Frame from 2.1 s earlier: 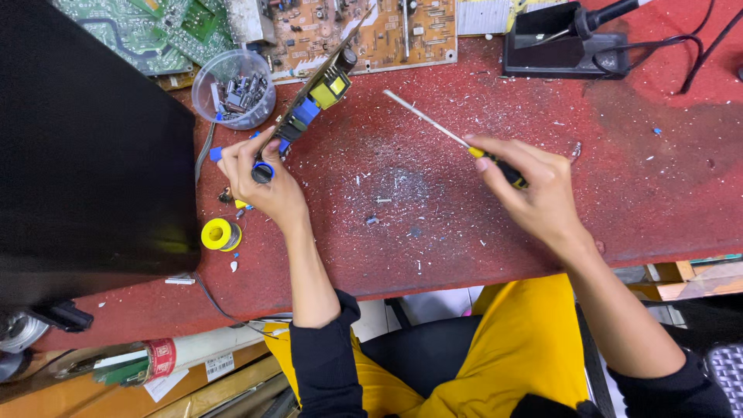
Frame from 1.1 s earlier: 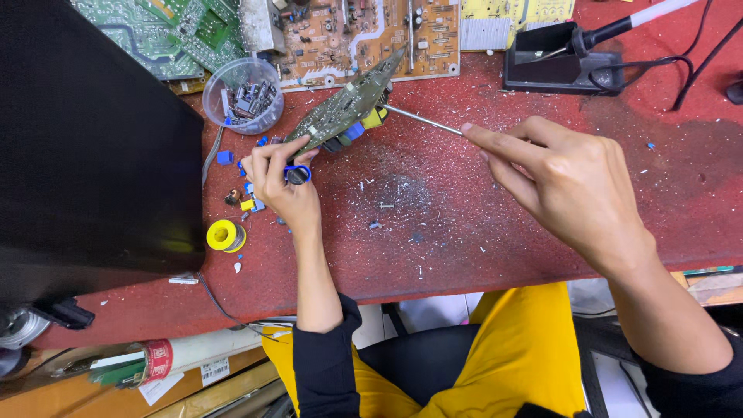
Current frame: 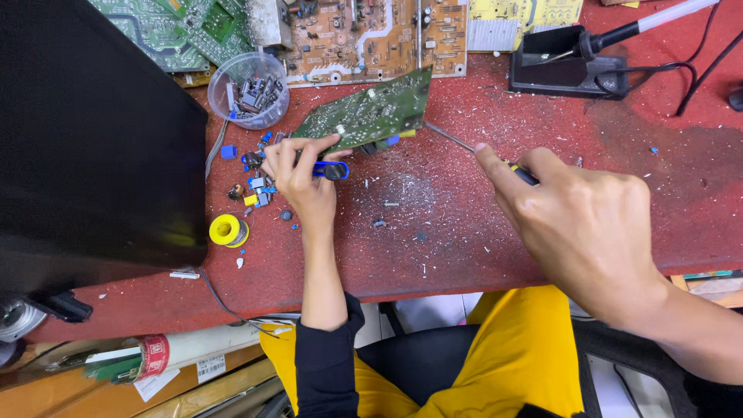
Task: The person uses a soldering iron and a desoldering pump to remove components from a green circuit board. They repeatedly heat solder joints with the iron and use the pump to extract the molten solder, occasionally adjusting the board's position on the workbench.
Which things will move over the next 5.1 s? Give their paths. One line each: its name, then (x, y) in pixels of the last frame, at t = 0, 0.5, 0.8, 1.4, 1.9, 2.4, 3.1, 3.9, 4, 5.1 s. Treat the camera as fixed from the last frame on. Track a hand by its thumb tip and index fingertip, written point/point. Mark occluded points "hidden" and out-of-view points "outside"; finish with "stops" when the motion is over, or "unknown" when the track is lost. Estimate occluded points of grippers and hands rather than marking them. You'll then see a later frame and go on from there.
green circuit board: (365, 116) (367, 122) (374, 124) stops
yellow and black screwdriver: (505, 165) (512, 149) (522, 152) (552, 172) (523, 174) stops
blue and silver desoldering pump: (316, 170) (327, 168) (340, 166) (352, 172) stops
left hand: (342, 143)/(334, 136) (349, 148)/(350, 139) (368, 147)/(361, 139) (360, 165)/(370, 146) (365, 173)/(370, 149) stops
right hand: (518, 183)/(483, 150) (534, 168)/(498, 146) (524, 178)/(502, 150) (554, 187)/(540, 165) (499, 150)/(498, 140) (458, 121)/(448, 113) (442, 126)/(429, 102) (448, 127)/(434, 100) (450, 125)/(435, 99) (446, 125)/(427, 100)

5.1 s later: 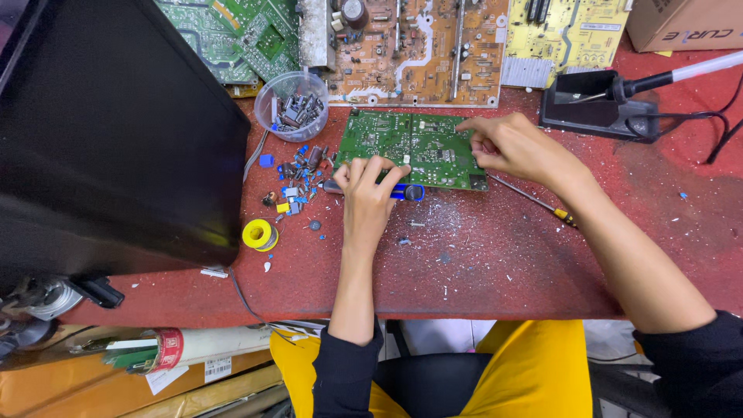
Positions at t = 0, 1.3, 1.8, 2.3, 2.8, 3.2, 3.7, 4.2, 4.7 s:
green circuit board: (411, 150) (410, 148) (410, 149) (410, 144) stops
blue and silver desoldering pump: (384, 190) (384, 188) (385, 189) (383, 185) (374, 179) (379, 184) stops
left hand: (397, 190)/(406, 173) (397, 189)/(405, 171) (396, 188)/(406, 171) (396, 185)/(402, 167) (391, 170)/(394, 159) (395, 171)/(397, 163) stops
right hand: (478, 155)/(461, 129) (477, 148)/(484, 147) (471, 158)/(482, 155) (486, 148)/(483, 147) (477, 140)/(473, 129) (484, 140)/(480, 136) (477, 169)/(485, 143) (459, 169)/(479, 125) (458, 172)/(472, 132)

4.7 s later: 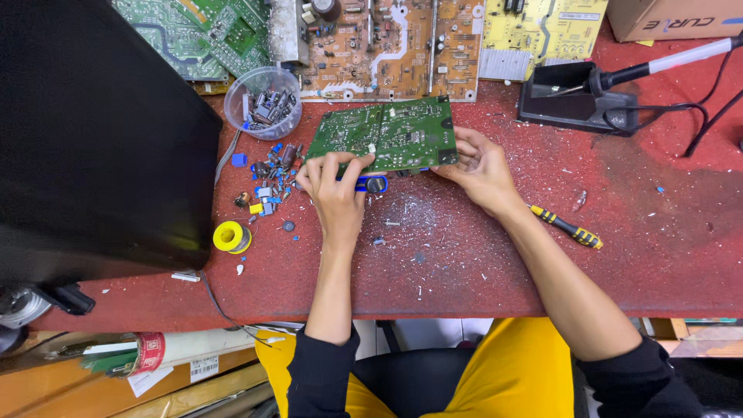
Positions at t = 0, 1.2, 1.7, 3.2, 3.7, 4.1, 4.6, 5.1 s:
green circuit board: (383, 137) (384, 138) (385, 132) (398, 146) stops
blue and silver desoldering pump: (351, 185) (354, 187) (335, 177) (363, 195) (362, 200) (351, 201) (302, 192) (278, 160)
black and white soldering iron: (649, 67) (649, 67) (649, 67) (649, 67) (661, 64) (623, 82) (567, 108) (550, 125)
left hand: (369, 169)/(369, 163) (374, 175)/(370, 164) (361, 161)/(360, 155) (373, 186)/(397, 164) (380, 200)/(401, 167) (397, 195)/(378, 177) (299, 161)/(271, 159) (301, 163)/(287, 156)
right hand: (432, 169)/(446, 128) (429, 167)/(434, 139) (419, 159)/(423, 137) (651, 90)/(671, 86) (704, 32)/(703, 43) unknown

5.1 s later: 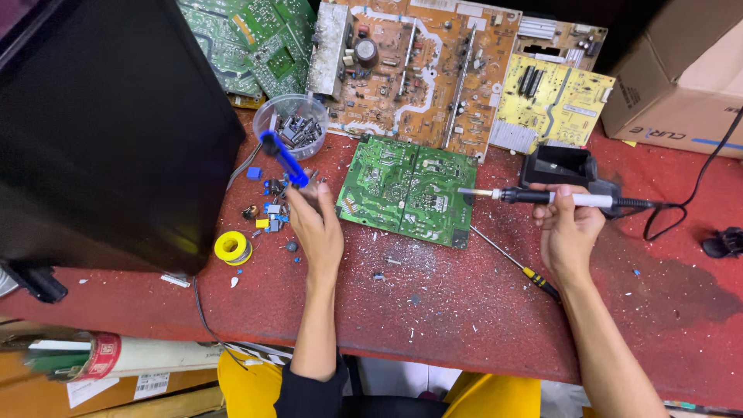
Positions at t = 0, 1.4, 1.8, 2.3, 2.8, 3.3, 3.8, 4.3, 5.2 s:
yellow and black screwdriver: (527, 271) (527, 271) (527, 271) (527, 271) (527, 271) (527, 271) (527, 271) (527, 271) (513, 257)
blue and silver desoldering pump: (301, 181) (342, 175) (309, 186) (320, 190) (318, 188) (318, 188) (324, 189) (319, 192) (328, 196)
black and white soldering iron: (550, 197) (526, 190) (497, 188) (533, 186) (517, 191) (519, 192) (723, 189) (640, 169) (626, 168)
left hand: (323, 188)/(309, 179) (359, 190)/(342, 174) (328, 188)/(309, 181) (335, 195)/(316, 186) (337, 193)/(319, 184) (337, 193)/(317, 181) (339, 193)/(324, 184) (345, 197)/(331, 197) (349, 202)/(337, 207)
right hand: (564, 186)/(555, 191) (520, 184)/(534, 178) (506, 181)/(509, 164) (557, 177)/(559, 178) (539, 183)/(544, 184) (539, 181)/(547, 183) (742, 197)/(712, 183) (653, 162)/(657, 170) (520, 277)/(504, 248)

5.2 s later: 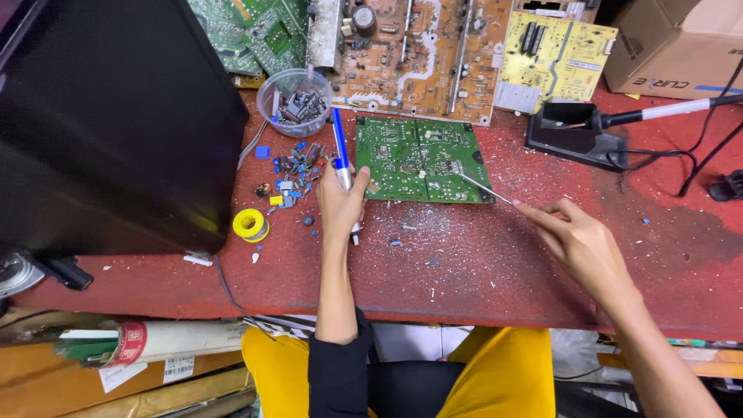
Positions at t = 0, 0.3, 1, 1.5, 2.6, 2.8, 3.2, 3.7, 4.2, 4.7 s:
yellow and black screwdriver: (528, 212) (532, 209) (549, 196) (532, 213) (557, 204) stops
blue and silver desoldering pump: (342, 166) (341, 167) (339, 164) (342, 167) (340, 165) (340, 165) (343, 163) (345, 163) (327, 162) (325, 164)
black and white soldering iron: (642, 114) (642, 114) (642, 114) (642, 114) (642, 114) (642, 114) (644, 115) (692, 143) (564, 173) (552, 173)
left hand: (364, 170)/(352, 176) (364, 172)/(353, 176) (364, 173)/(350, 175) (365, 173)/(351, 177) (363, 169)/(348, 173) (362, 170)/(348, 171) (361, 167)/(346, 170) (365, 165)/(350, 175) (337, 160)/(332, 163) (336, 159)/(328, 160)
right hand: (536, 229)/(519, 203) (540, 226)/(521, 204) (552, 224)/(539, 200) (540, 228)/(522, 203) (562, 210)/(558, 193) (637, 168)/(644, 165) (684, 94)/(692, 93) (726, 153)/(704, 138) (594, 162)/(599, 167) (583, 164)/(588, 172)

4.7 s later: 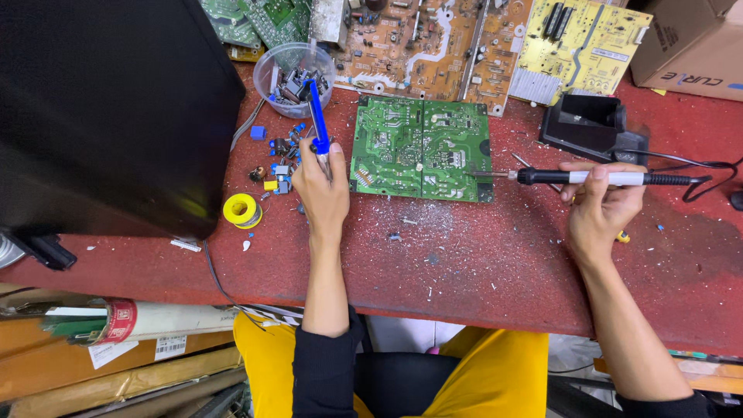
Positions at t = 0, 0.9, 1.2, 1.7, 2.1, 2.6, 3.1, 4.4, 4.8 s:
blue and silver desoldering pump: (322, 150) (319, 151) (320, 149) (304, 163) (326, 110) (350, 104) (338, 116) (347, 115) (352, 105)
black and white soldering iron: (570, 176) (566, 189) (569, 186) (572, 186) (572, 183) (578, 174) (567, 176) (545, 190) (548, 178)
left hand: (334, 146)/(325, 145) (331, 146)/(322, 139) (333, 145)/(323, 138) (303, 150)/(295, 149) (284, 104)/(321, 90) (302, 94)/(353, 97) (278, 101)/(338, 119) (335, 100)/(328, 110) (350, 99)/(351, 86)
right hand: (603, 166)/(606, 175) (581, 177)/(602, 186) (581, 173)/(601, 182) (591, 171)/(605, 180) (586, 172)/(605, 183) (609, 169)/(617, 181) (603, 169)/(611, 179) (564, 193)/(591, 197) (568, 179)/(594, 181)

